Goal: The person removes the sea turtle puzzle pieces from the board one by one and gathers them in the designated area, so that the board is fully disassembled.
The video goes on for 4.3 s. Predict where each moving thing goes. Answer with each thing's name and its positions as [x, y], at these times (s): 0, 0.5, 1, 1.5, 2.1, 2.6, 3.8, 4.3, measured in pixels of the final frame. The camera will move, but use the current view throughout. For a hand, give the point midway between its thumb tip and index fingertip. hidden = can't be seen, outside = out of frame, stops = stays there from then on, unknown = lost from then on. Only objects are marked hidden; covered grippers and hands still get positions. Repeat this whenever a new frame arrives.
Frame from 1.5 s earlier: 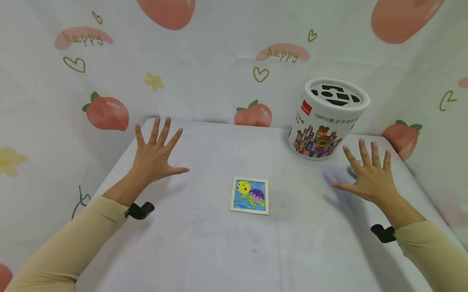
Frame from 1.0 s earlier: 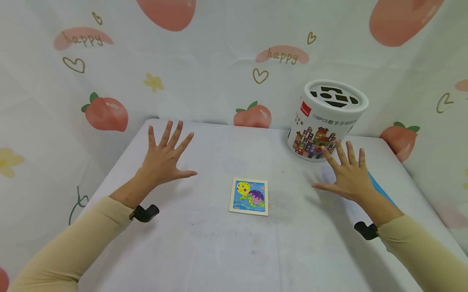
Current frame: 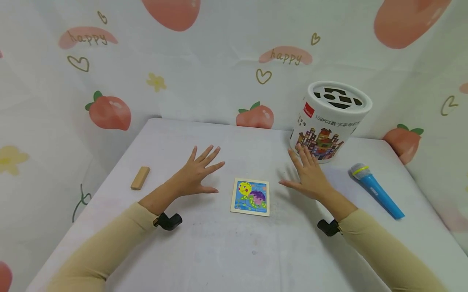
left hand: [218, 179] [231, 193] [240, 202] [240, 204] [239, 206] unknown
right hand: [283, 166] [268, 169] [255, 174] [245, 176] [239, 180] stops

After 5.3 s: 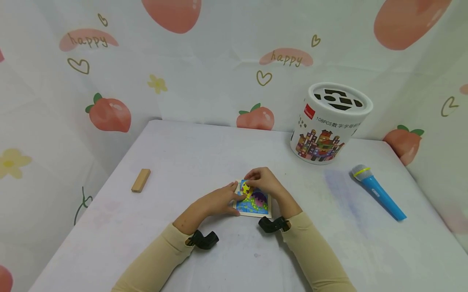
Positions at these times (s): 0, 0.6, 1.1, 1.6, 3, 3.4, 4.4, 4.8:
blue corner puzzle piece with yellow turtle face: [246, 186] [257, 182] [267, 183] [275, 184] [282, 187] stops
right hand: [243, 183] [256, 179] [266, 179] [276, 180] [282, 184] [283, 184] [284, 184] [280, 179]

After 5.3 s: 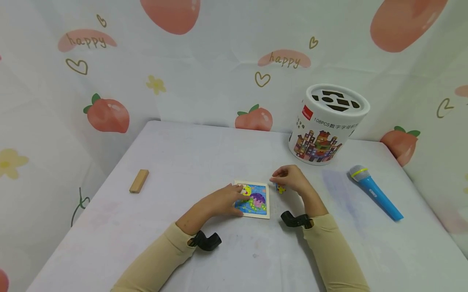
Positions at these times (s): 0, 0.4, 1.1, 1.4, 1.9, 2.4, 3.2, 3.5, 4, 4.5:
right hand: [271, 179] [262, 179] [251, 183] [248, 186] stops

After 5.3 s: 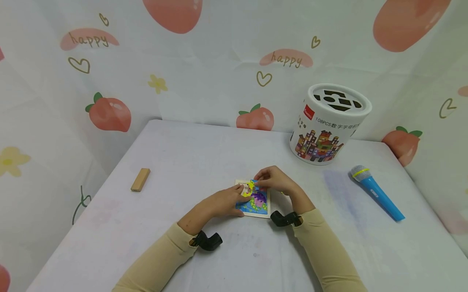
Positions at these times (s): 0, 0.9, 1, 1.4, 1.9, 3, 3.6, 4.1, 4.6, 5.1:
yellow and blue edge puzzle piece: [254, 184] [263, 185] [265, 185] [271, 186] [280, 184] [295, 184] stops
right hand: [253, 184] [263, 183] [264, 183] [272, 183] [281, 182] [298, 182] [300, 184] stops

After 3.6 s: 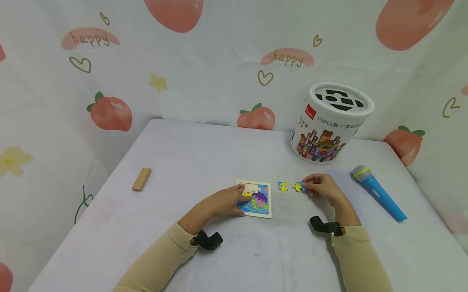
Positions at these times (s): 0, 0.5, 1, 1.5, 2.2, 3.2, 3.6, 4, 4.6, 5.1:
right hand: [302, 184] [302, 185] [302, 185] [302, 186] [302, 186] [292, 182] [279, 182] [265, 183] [259, 187] [259, 187]

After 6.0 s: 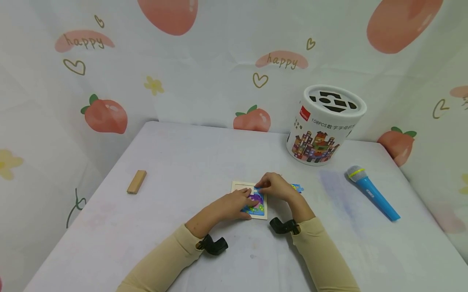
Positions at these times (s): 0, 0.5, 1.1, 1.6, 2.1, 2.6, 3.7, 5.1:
blue corner puzzle piece with purple patch: [258, 190] [258, 189] [258, 188] [258, 188] [259, 187] [266, 186] [290, 184] [311, 185]
right hand: [255, 190] [256, 188] [257, 188] [257, 187] [258, 186] [265, 184] [291, 181] [312, 182]

